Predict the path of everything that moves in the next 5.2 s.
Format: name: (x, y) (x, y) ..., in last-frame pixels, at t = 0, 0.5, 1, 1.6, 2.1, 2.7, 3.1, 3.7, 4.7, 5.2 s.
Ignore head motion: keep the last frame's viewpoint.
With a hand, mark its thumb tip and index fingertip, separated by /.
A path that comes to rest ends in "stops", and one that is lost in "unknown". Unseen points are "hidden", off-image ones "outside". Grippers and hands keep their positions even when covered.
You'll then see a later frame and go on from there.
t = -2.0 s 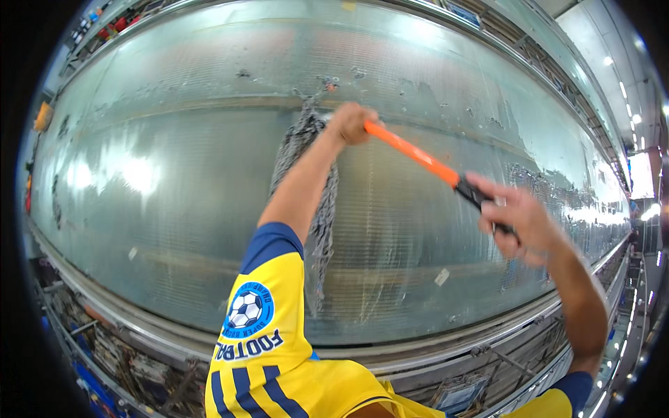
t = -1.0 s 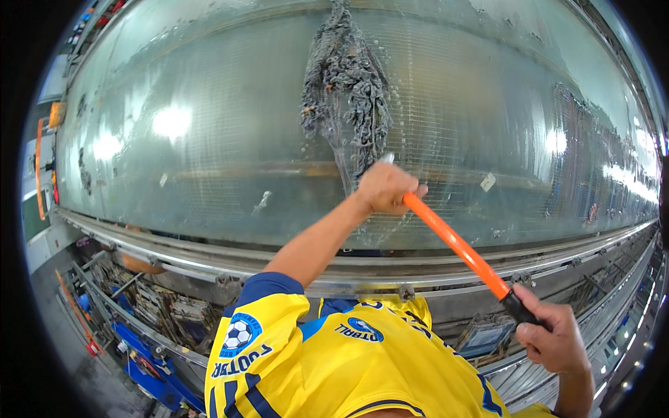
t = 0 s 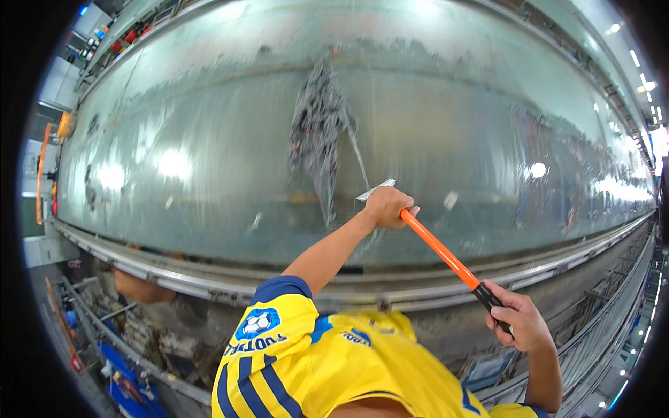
orange-handled scraper: (441, 252) (395, 286) (413, 120) (426, 162) (402, 299) (386, 103) (356, 121) (488, 298) (366, 171) (373, 227)
large grey clump of residue: (319, 125) (319, 125) (320, 100) (315, 125) (315, 125) (304, 100) (280, 80) (203, 156) stops
left hand: (417, 213)/(398, 212) (375, 244)/(354, 247) (386, 118)/(367, 121) (397, 135)/(380, 137) (375, 256)/(355, 258) (360, 99)/(344, 105) (329, 103)/(315, 108) (393, 229)/(398, 208) (356, 152)/(357, 147) (368, 192)/(347, 190)
right hand: (494, 312)/(486, 283) (451, 359)/(446, 322) (498, 141)/(489, 133) (487, 220)/(476, 189) (462, 353)/(457, 326) (453, 112)/(447, 106) (413, 152)/(403, 133) (482, 355)/(490, 335) (399, 230)/(402, 205) (392, 297)/(398, 261)

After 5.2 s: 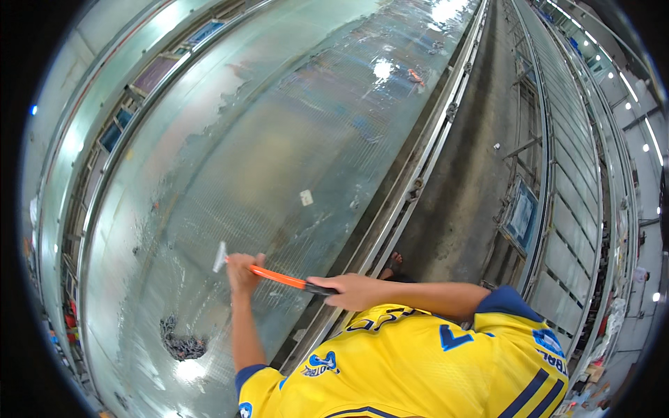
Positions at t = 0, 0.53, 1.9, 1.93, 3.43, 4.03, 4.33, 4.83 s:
orange-handled scraper: (277, 277) (416, 205) (306, 140) (306, 140) (287, 160) (269, 164) (269, 163) (274, 167)
small grey and orange clump of residue: (415, 76) (415, 76) (424, 67) (425, 66) (357, 114) (357, 114) (357, 114) (385, 81)
left hand: (262, 257)/(252, 271) (387, 186)/(380, 190) (371, 135)/(348, 128) (364, 130)/(341, 124) (325, 199)/(310, 204) (314, 207)/(303, 211) (313, 204)/(299, 208) (321, 201)/(309, 210)
right hand: (330, 302)/(310, 278) (465, 252)/(447, 243) (424, 77)/(426, 64) (425, 73)/(429, 61) (395, 80)/(390, 69) (296, 95)/(282, 90) (370, 154)/(351, 154) (388, 93)/(382, 80)

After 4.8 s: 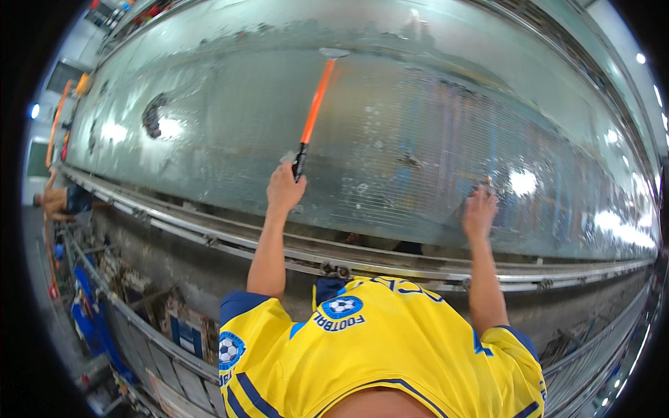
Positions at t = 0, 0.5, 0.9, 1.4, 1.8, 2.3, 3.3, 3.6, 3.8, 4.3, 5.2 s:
orange-handled scraper: (313, 113) (315, 176) (320, 244) (302, 279) (312, 284) (324, 211) (298, 214) (339, 271) (347, 232) (325, 63) (358, 283)
small grey and orange clump of residue: (484, 187) (474, 196) stops
left hand: (303, 175)/(291, 167) (279, 235)/(283, 239) (276, 315)/(276, 302) (255, 339)/(255, 325) (264, 336)/(263, 316) (255, 259)/(254, 234) (234, 264)/(229, 252) (285, 324)/(282, 309) (292, 290)/(294, 275) (293, 22)/(288, 14) (317, 348)/(307, 330)
right hand: (475, 198)/(487, 184) (356, 229)/(349, 209) (454, 156)/(460, 140) (317, 234)/(331, 230) (331, 242)/(354, 239) (343, 184)/(361, 191) (319, 188)/(341, 187) (350, 226)/(371, 230) (352, 200)/(371, 208) (361, 69)/(366, 78) (360, 235)/(378, 241)

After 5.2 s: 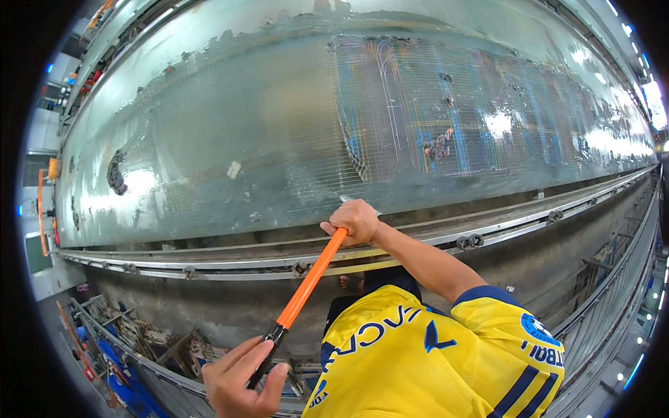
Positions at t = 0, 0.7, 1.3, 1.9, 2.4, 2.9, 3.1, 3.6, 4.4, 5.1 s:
orange-handled scraper: (310, 280) (247, 58) (263, 227) (285, 213) (259, 66) (268, 199) (296, 268) (281, 173) (259, 121) (312, 229)
left hand: (279, 361)/(266, 343) (167, 48)/(169, 43) (199, 290)/(199, 276) (203, 273)/(200, 246) (184, 48)/(183, 44) (179, 250)/(206, 242) (221, 329)/(235, 316) (172, 200)/(188, 191) (185, 143)/(199, 142) (229, 285)/(238, 270)
right hand: (323, 224)/(345, 224) (287, 59)/(296, 64) (287, 184)/(306, 179) (308, 167)/(330, 171) (293, 59)/(299, 63) (296, 164)/(304, 159) (318, 220)/(336, 217) (308, 141)/(328, 147) (288, 99)/(292, 99) (333, 180)/(354, 188)

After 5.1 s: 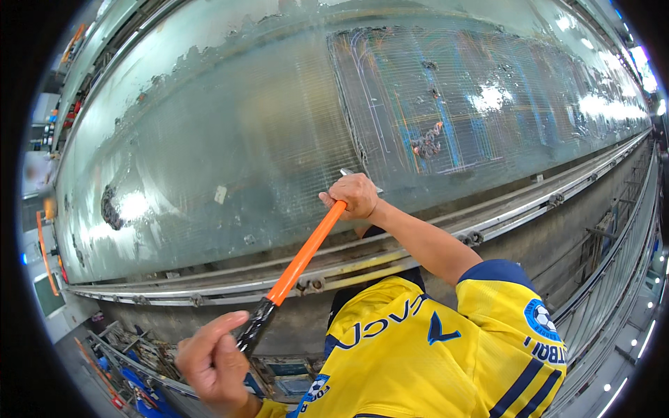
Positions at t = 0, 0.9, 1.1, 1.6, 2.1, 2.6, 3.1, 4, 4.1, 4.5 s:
orange-handled scraper: (303, 257) (250, 103) (259, 212) (321, 276) (254, 101) (258, 101) (330, 291) (263, 38) (292, 32) (278, 228)
left hand: (229, 336)/(235, 318) (184, 134)/(194, 130) (194, 271)/(202, 263) (253, 360)/(259, 340) (113, 110)/(121, 92) (194, 123)/(204, 110) (269, 371)/(274, 356) (179, 11)/(189, 15) (230, 15)/(239, 16) (199, 297)/(207, 279)
right hand: (320, 195)/(343, 200) (279, 79)/(282, 77) (285, 164)/(301, 158) (333, 212)/(355, 214) (296, 90)/(307, 94) (287, 73)/(284, 72) (339, 231)/(360, 230) (302, 37)/(309, 41) (310, 27)/(312, 28) (307, 183)/(316, 174)

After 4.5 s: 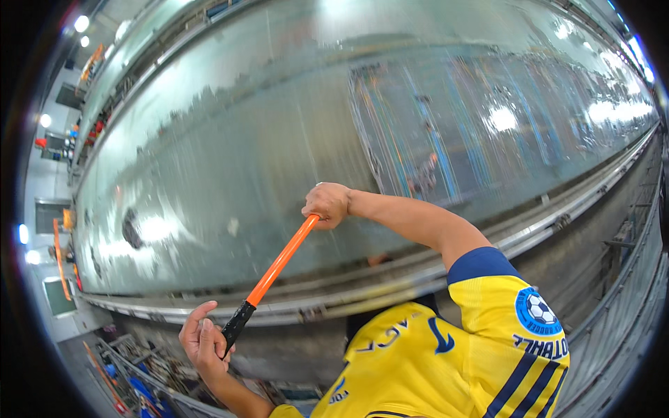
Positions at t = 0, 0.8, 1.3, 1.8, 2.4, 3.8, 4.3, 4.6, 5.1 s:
orange-handled scraper: (279, 264) (297, 216) (289, 84) (328, 310) (306, 177) (362, 282) (282, 87) (302, 114) (366, 319)
left hand: (205, 319)/(213, 304) (186, 274)/(189, 251) (213, 72)/(219, 69) (283, 384)/(283, 372) (185, 189)/(196, 180) (313, 364)/(320, 340) (204, 69)/(210, 50) (265, 119)/(270, 112) (341, 407)/(332, 393)
right hand: (309, 222)/(317, 213) (323, 183)/(341, 183) (316, 80)/(313, 80) (340, 254)/(357, 249) (330, 158)/(344, 162) (363, 230)/(383, 232) (322, 92)/(329, 96) (329, 91)/(324, 90) (366, 266)/(382, 255)

